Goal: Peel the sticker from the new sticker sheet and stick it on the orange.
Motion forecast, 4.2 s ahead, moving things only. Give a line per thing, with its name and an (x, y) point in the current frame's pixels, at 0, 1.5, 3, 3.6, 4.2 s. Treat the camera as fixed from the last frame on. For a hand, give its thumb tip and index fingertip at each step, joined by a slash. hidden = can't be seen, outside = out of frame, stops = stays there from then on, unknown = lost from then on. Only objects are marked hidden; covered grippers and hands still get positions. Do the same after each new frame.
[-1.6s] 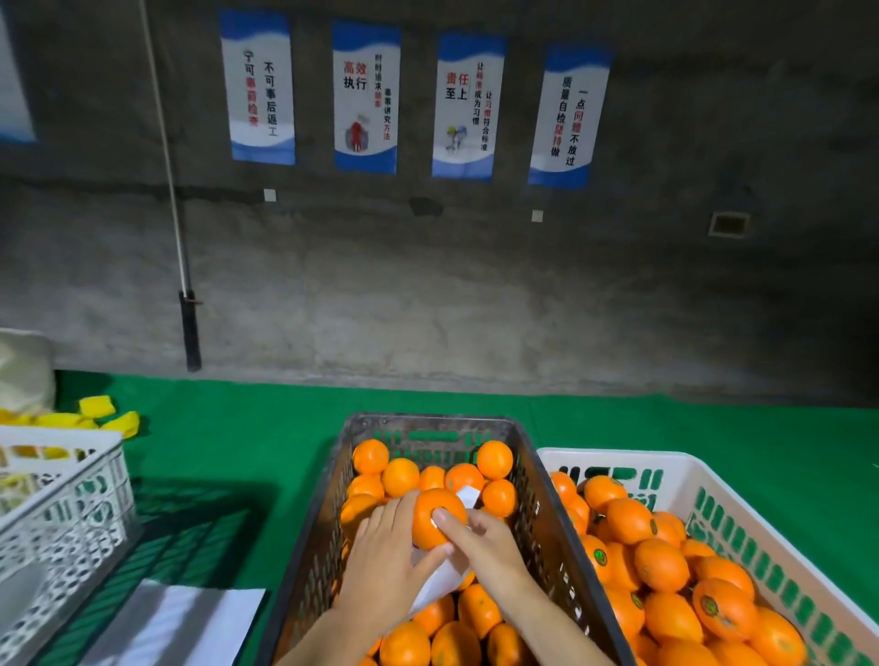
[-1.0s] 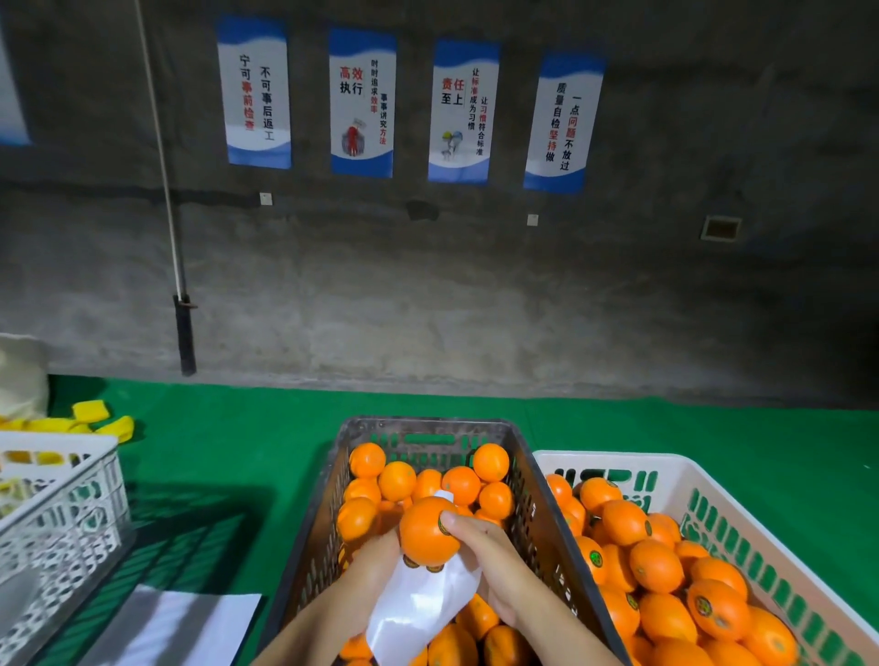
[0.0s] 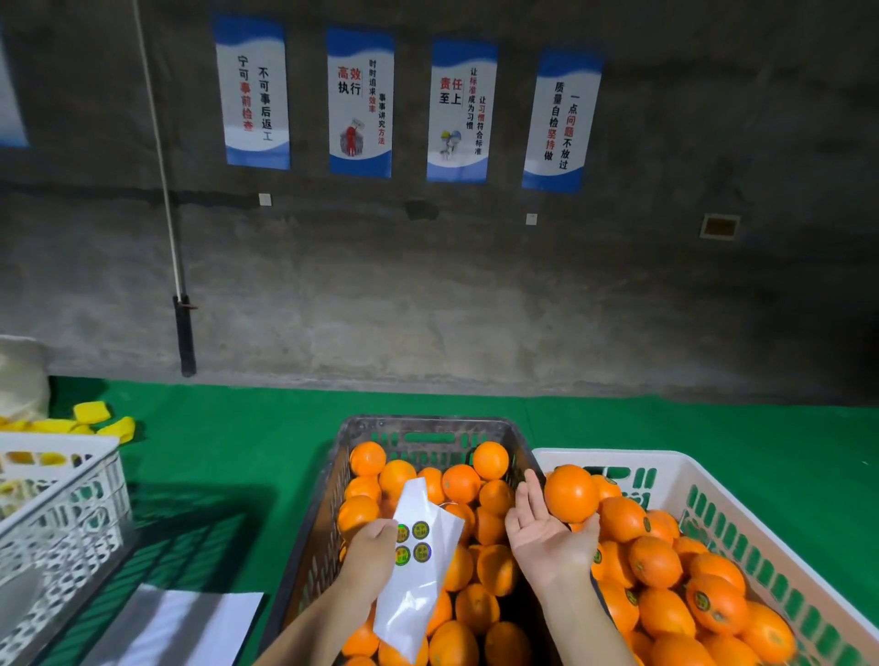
white sticker sheet: (415, 566) (419, 580) (419, 548) (425, 543) (371, 504)
orange: (571, 493) (614, 528) stops
orange: (477, 607) (477, 607) (477, 607) (425, 621) (410, 525)
round green sticker: (420, 529) (435, 534) hidden hidden (450, 542)
round green sticker: (422, 552) hidden (418, 533) (419, 536) hidden
left hand: (390, 524)/(396, 525) (427, 534)/(436, 533) (399, 527)/(400, 498) (396, 547)/(409, 503) (366, 527)/(360, 490)
right hand: (595, 507)/(538, 483) (432, 537)/(438, 529) (458, 628)/(461, 634) (460, 664)/(459, 632) (427, 568)/(450, 524)

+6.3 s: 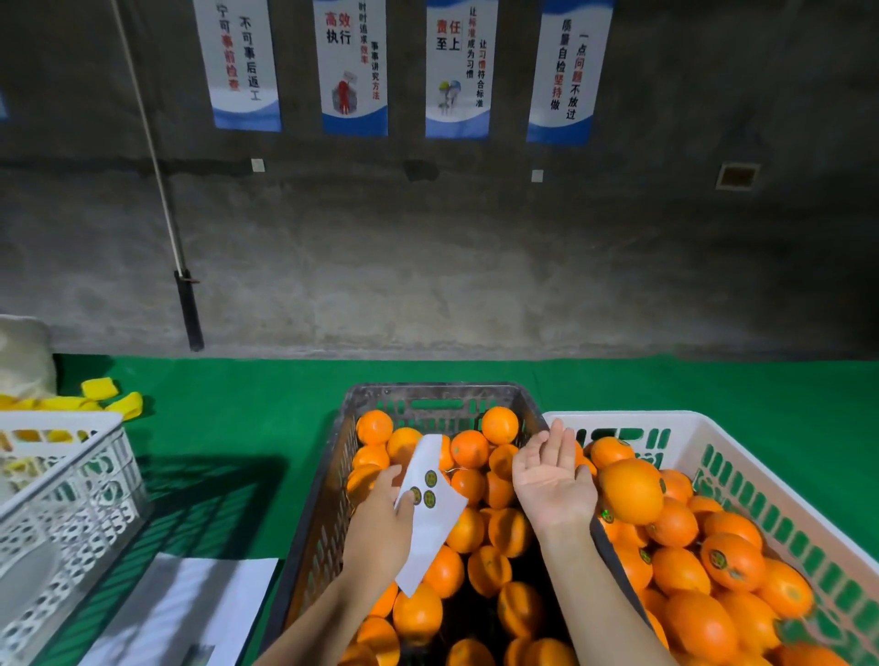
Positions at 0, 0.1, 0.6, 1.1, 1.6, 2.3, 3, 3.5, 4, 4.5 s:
white sticker sheet: (427, 511) (429, 512) (421, 536) (421, 533) (428, 516) (430, 510) (427, 523) (415, 510) (420, 517) (421, 523)
orange: (632, 490) (669, 562) stops
round green sticker: (415, 496) (415, 496) (418, 498) (425, 499) (433, 504) (430, 500) (423, 508) (469, 515) (509, 520) (510, 521)
round green sticker: (430, 479) (433, 480) hidden hidden hidden hidden hidden (418, 487) (424, 493) (426, 499)
round green sticker: (429, 499) (430, 501) hidden hidden hidden hidden hidden (416, 506) (421, 511) (424, 517)
left hand: (409, 487)/(397, 459) (409, 484)/(414, 469) (409, 485)/(422, 483) (415, 483)/(415, 464) (423, 494)/(423, 458) (423, 491)/(417, 458) (423, 495)/(418, 459) (391, 503)/(393, 468) (399, 502)/(401, 467) (404, 504)/(401, 472)
right hand: (563, 462)/(569, 421) (569, 457)/(528, 439) (423, 502)/(416, 479) (427, 502)/(420, 483) (427, 504)/(423, 489) (425, 501)/(425, 479) (431, 501)/(425, 510) (505, 519)/(493, 526) (508, 532)/(493, 539) (512, 542)/(527, 515)

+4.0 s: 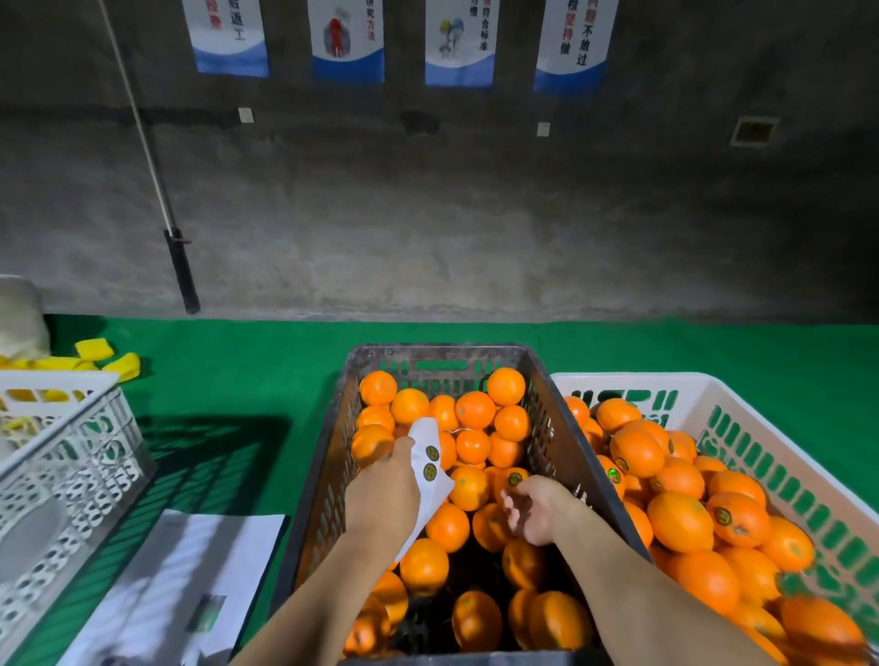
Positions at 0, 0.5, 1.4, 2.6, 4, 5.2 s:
white sticker sheet: (427, 477) (428, 482) (419, 486) (423, 446) (453, 487) (460, 491)
orange: (511, 488) (510, 488) (487, 452) (462, 481) (643, 468) (643, 468)
round green sticker: (515, 479) (516, 480) (490, 449) (469, 456) hidden (655, 484)
round green sticker: (431, 453) (433, 459) (416, 467) (420, 439) (446, 472) (449, 472)
round green sticker: (429, 471) (431, 477) (410, 484) hidden (434, 491) (443, 494)
left hand: (406, 462)/(407, 427) (411, 464)/(407, 432) (388, 478)/(402, 449) (431, 472)/(429, 436) (407, 475)/(424, 464) (448, 488)/(457, 470)
right hand: (513, 490)/(499, 498) (518, 500)/(532, 474) (468, 472)/(503, 443) (473, 430)/(454, 461) (471, 436)/(474, 440) (464, 452)/(466, 474)

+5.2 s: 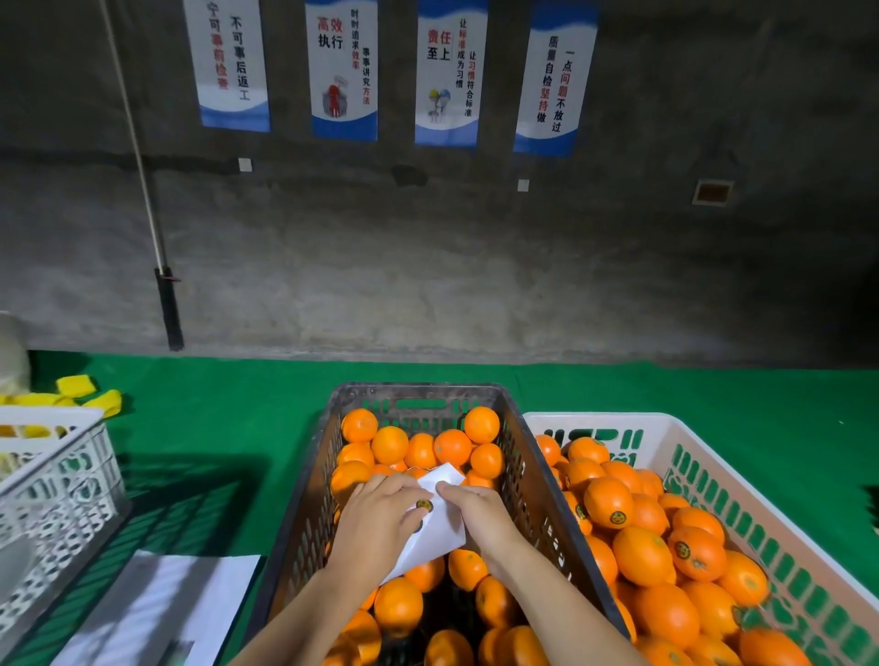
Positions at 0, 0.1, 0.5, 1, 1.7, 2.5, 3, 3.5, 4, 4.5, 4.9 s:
white sticker sheet: (433, 525) (432, 527) (415, 538) (402, 574) (394, 591) (391, 583) (405, 537) (400, 536) (410, 534) (426, 540) (417, 548)
orange: (488, 460) (488, 460) (488, 460) (488, 460) (488, 460) (488, 460) (488, 460) (485, 462) (486, 460) (479, 459) (504, 453)
round green sticker: (423, 505) (425, 509) (417, 475) (402, 471) (443, 467) (480, 462) (488, 454) hidden hidden hidden hidden
round green sticker: (416, 527) (417, 527) (414, 534) (396, 576) (387, 587) (375, 586) hidden hidden hidden (408, 544) (417, 536)
left hand: (422, 521)/(431, 504) (422, 508)/(429, 501) (413, 475)/(418, 475) (400, 474)/(408, 481) (411, 485)/(422, 488) (421, 483)/(422, 469) (424, 478)/(425, 482) (426, 469)/(424, 481) (451, 478)/(429, 477) (457, 460)/(425, 487) (426, 448)/(432, 438)
right hand: (437, 486)/(438, 508) (438, 488)/(444, 510) (439, 497)/(463, 511) (407, 515)/(436, 526) (432, 487)/(421, 495) (482, 471)/(476, 471) (482, 460)/(476, 463) (475, 465)/(465, 474) (479, 442)/(481, 471) (476, 426)/(473, 447) (523, 443)/(495, 458)

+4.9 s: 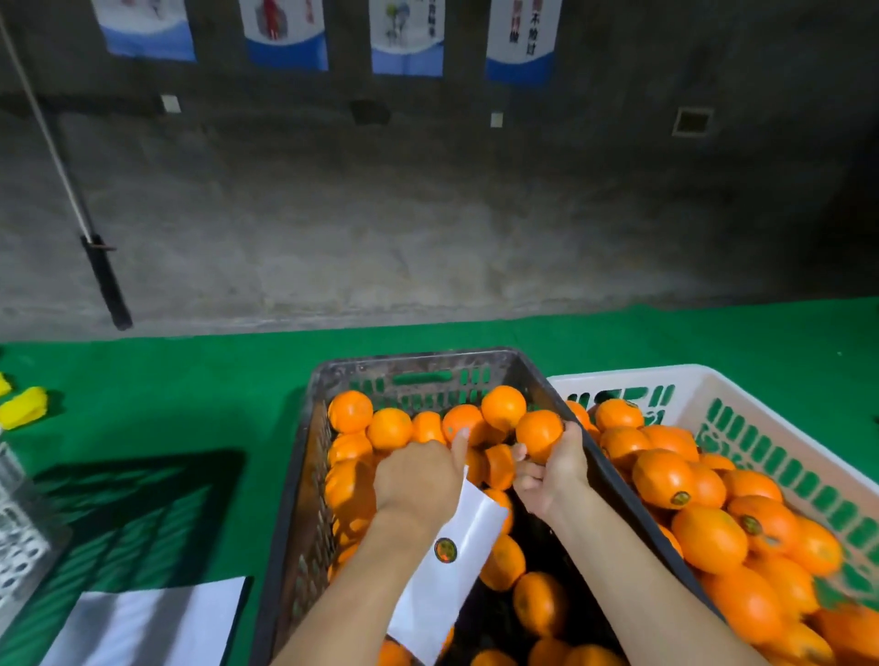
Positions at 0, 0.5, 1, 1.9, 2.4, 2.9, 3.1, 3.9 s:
white sticker sheet: (448, 566) (459, 460) (458, 418) (459, 417) (462, 400) (477, 409) (487, 421) (492, 417)
orange: (540, 434) (548, 416) (587, 400) (605, 408) stops
round green sticker: (445, 551) (463, 479) (468, 420) (467, 410) (464, 399) (468, 410) hidden hidden
left hand: (445, 439)/(449, 423) (429, 425)/(399, 429) (428, 389)/(428, 420) (415, 384)/(425, 425) (419, 390)/(382, 370) (488, 430)/(471, 398) (479, 418)/(477, 401) (471, 411)/(496, 417)
right hand: (561, 419)/(529, 441) (571, 388)/(529, 425) (609, 400)/(566, 406) (476, 407)/(483, 401) (483, 412)/(504, 394) (488, 416)/(493, 430) (480, 416)/(486, 425) (491, 416)/(483, 413)

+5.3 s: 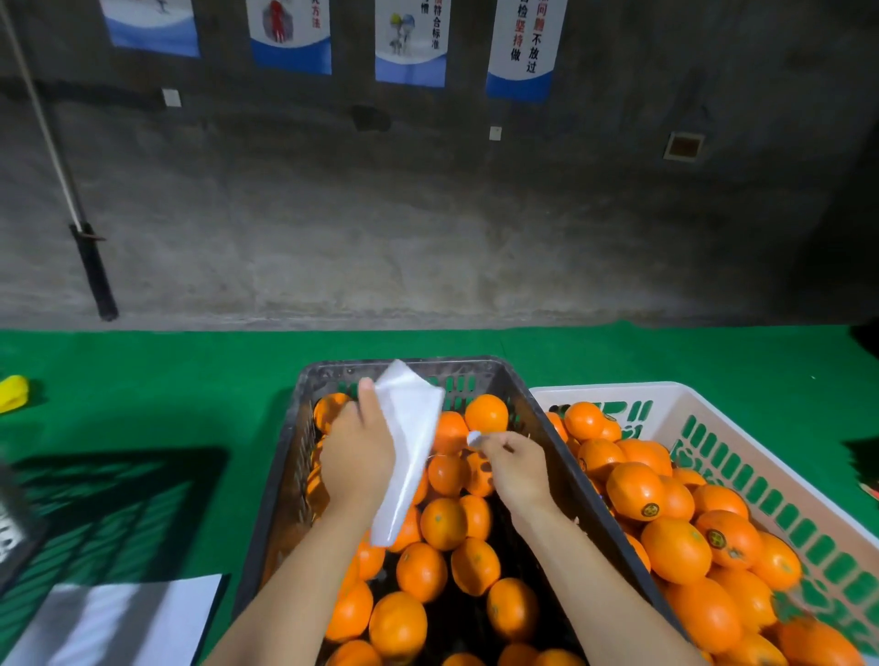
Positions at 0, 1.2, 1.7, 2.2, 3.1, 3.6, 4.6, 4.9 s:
white sticker sheet: (405, 439) (401, 436) (412, 449) (413, 453) (435, 390) (445, 400) (477, 441) (458, 463)
orange: (444, 523) (444, 523) (436, 525) (438, 530) (458, 423) (465, 427) (631, 443) (677, 448)
round green sticker: (475, 439) (453, 513) hidden hidden hidden hidden hidden hidden
left hand: (362, 384)/(378, 420) (358, 402)/(348, 411) (381, 406)/(378, 420) (386, 406)/(385, 425) (431, 462)/(425, 436) (429, 453)/(435, 406) (459, 448)/(443, 463) (461, 438)/(441, 451)
right hand: (478, 434)/(476, 453) (451, 509)/(457, 509) (427, 525)/(442, 506) (415, 548)/(429, 514) (450, 381)/(452, 395) (459, 382)/(442, 409) (654, 440)/(651, 435) (534, 417)/(536, 369)

